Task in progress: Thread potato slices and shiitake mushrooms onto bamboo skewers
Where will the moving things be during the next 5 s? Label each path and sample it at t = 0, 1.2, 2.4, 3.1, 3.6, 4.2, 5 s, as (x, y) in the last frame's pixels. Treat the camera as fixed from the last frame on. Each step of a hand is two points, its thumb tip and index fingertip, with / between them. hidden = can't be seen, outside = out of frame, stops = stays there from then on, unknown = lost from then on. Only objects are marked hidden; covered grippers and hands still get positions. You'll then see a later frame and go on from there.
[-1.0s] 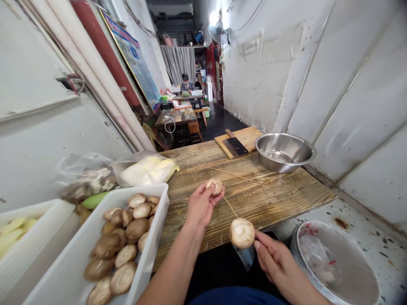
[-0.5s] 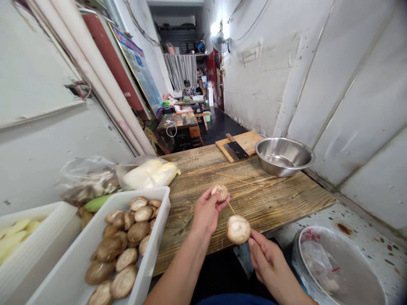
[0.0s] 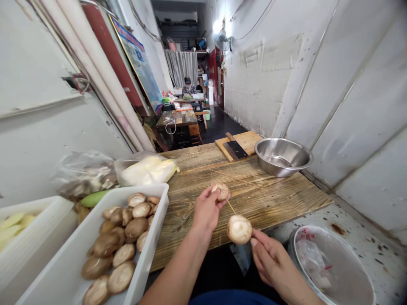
shiitake mushroom: (220, 191) (213, 190) (216, 190) (218, 190) (215, 185) (206, 189) (203, 189)
shiitake mushroom: (240, 229) (242, 237) (235, 228) (226, 210) (222, 202) (215, 199) (211, 199)
bamboo skewer: (233, 210) (233, 216) (230, 212) (229, 213) (226, 210) (227, 208) (222, 210)
bamboo skewer: hidden hidden hidden hidden hidden (235, 178) (232, 208)
left hand: (221, 190)/(220, 185) (213, 191)/(213, 188) (217, 190)/(217, 187) (221, 188)/(219, 184) (220, 189)/(216, 182) (213, 197)/(206, 190) (211, 196)/(197, 188)
right hand: (249, 236)/(238, 229) (253, 246)/(243, 232) (242, 237)/(234, 230) (234, 219)/(227, 209) (228, 212)/(223, 213) (239, 187)/(240, 186) (243, 231)/(237, 224)

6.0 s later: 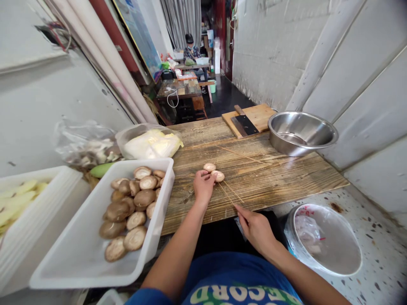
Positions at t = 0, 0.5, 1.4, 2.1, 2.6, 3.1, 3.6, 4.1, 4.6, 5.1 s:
shiitake mushroom: (210, 168) (209, 167) (206, 168) (200, 172) (194, 174) (203, 168) (216, 172) (215, 168) (216, 168) (220, 168)
shiitake mushroom: (218, 176) (218, 176) (216, 174) (212, 176) (207, 174) (217, 177) (225, 192) (223, 188) (225, 189) (225, 193)
bamboo skewer: (225, 193) (225, 192) (224, 188) (223, 186) (221, 185) (231, 193) (228, 220) (227, 213) (227, 212) (224, 210)
bamboo skewer: (235, 194) (234, 192) (235, 186) (231, 181) (226, 174) (236, 182) (241, 212) (238, 206) stops
left hand: (217, 173)/(210, 173) (216, 174)/(211, 175) (212, 174)/(208, 174) (211, 177)/(207, 176) (211, 181)/(213, 177) (203, 175)/(204, 176) (212, 176)/(222, 176) (212, 171)/(220, 173) (213, 172)/(221, 173) (206, 165)/(210, 159)
right hand: (240, 215)/(232, 206) (238, 213)/(230, 204) (234, 199)/(226, 194) (235, 192)/(228, 192) (234, 183)/(230, 186) (246, 187)/(249, 194) (251, 228)/(243, 226) (246, 222)/(238, 217) (241, 217)/(235, 220) (239, 212)/(233, 213)

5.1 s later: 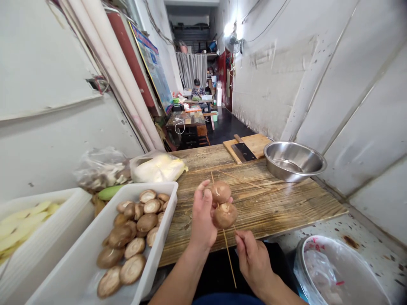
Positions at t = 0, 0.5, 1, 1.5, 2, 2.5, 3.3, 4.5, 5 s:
shiitake mushroom: (221, 192) (223, 198) (221, 199) (212, 195) (219, 201) (218, 202) (228, 209) (228, 204) (230, 201)
shiitake mushroom: (225, 215) (228, 222) (226, 224) (220, 219) (228, 227) (228, 229) (236, 237) (236, 231) (237, 227)
bamboo skewer: (225, 233) (228, 242) (228, 245) (223, 240) (229, 247) (228, 250) (234, 257) (230, 251) (230, 251)
bamboo skewer: (235, 229) (236, 236) (234, 238) (234, 235) (239, 242) (237, 242) (240, 249) hidden (240, 239)
left hand: (210, 189)/(213, 184) (218, 193)/(219, 190) (214, 194)/(217, 194) (205, 187)/(209, 183) (219, 195)/(221, 195) (218, 195)/(219, 196) (229, 200)/(229, 198) (235, 205)/(234, 205) (235, 203)/(233, 202)
right hand: (239, 237)/(233, 238) (240, 244)/(233, 246) (238, 240)/(232, 246) (240, 246)/(232, 253) (243, 259)/(235, 265) (240, 251)/(233, 258) (245, 260)/(239, 268) unknown

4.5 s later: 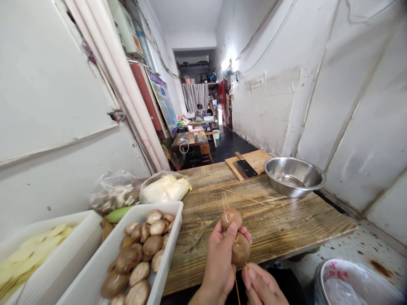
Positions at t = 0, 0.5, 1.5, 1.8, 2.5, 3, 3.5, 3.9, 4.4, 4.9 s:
shiitake mushroom: (231, 220) (232, 218) (231, 212) (226, 217) (227, 227) (226, 228) (226, 228) (224, 229) (222, 226) (221, 225)
shiitake mushroom: (240, 248) (240, 244) (239, 234) (233, 242) (239, 254) (240, 254) (240, 254) (238, 256) (238, 251) (237, 249)
bamboo skewer: (235, 269) (235, 270) (235, 265) (232, 261) (237, 272) (239, 275) (240, 273) (237, 274) (237, 270) (237, 269)
bamboo skewer: hidden (245, 258) (242, 246) (240, 256) (246, 270) (249, 268) (250, 269) (250, 272) (250, 269) (249, 265)
left hand: (237, 221)/(236, 222) (237, 219)/(236, 219) (236, 226)/(240, 225) (231, 219)/(233, 210) (242, 226)/(236, 219) (242, 224)/(235, 219) (243, 226)/(235, 220) (240, 226)/(233, 221) (237, 222)/(231, 216) (236, 220)/(229, 216)

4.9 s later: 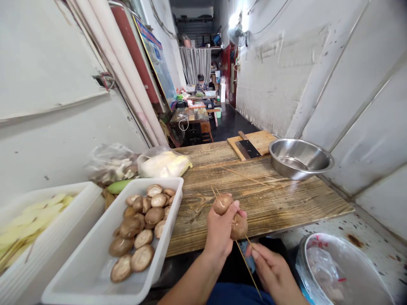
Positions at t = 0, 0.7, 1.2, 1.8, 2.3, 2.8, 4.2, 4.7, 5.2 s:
shiitake mushroom: (223, 203) (220, 204) (218, 204) (219, 198) (218, 200) (206, 193) (213, 199) (222, 205) (210, 195)
shiitake mushroom: (238, 226) (236, 226) (235, 223) (232, 217) (232, 215) (220, 206) (228, 227) (236, 234) (224, 216)
bamboo skewer: (238, 244) (236, 243) (236, 242) (231, 232) (234, 232) (231, 230) hidden hidden (232, 239)
bamboo skewer: (248, 240) (248, 242) (247, 237) (243, 230) (251, 234) (242, 223) (240, 251) (246, 256) (244, 241)
left hand: (239, 200)/(231, 195) (237, 201)/(229, 195) (234, 198)/(226, 194) (234, 194)/(227, 192) (233, 194)/(226, 193) (220, 186)/(215, 188) (215, 196)/(218, 190) (220, 201)/(224, 194) (208, 189)/(213, 182)
right hand: (254, 253)/(250, 256) (255, 254)/(252, 262) (256, 253)/(246, 237) (235, 236)/(229, 249) (239, 243)/(232, 244) (241, 251)/(233, 244) unknown

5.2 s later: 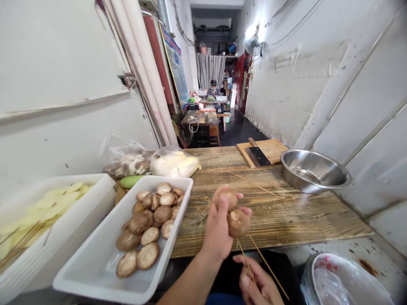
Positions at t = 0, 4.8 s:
shiitake mushroom: (225, 200) (301, 170)
shiitake mushroom: (238, 223) (314, 174)
right hand: (241, 274)/(231, 267) (265, 197)/(265, 199)

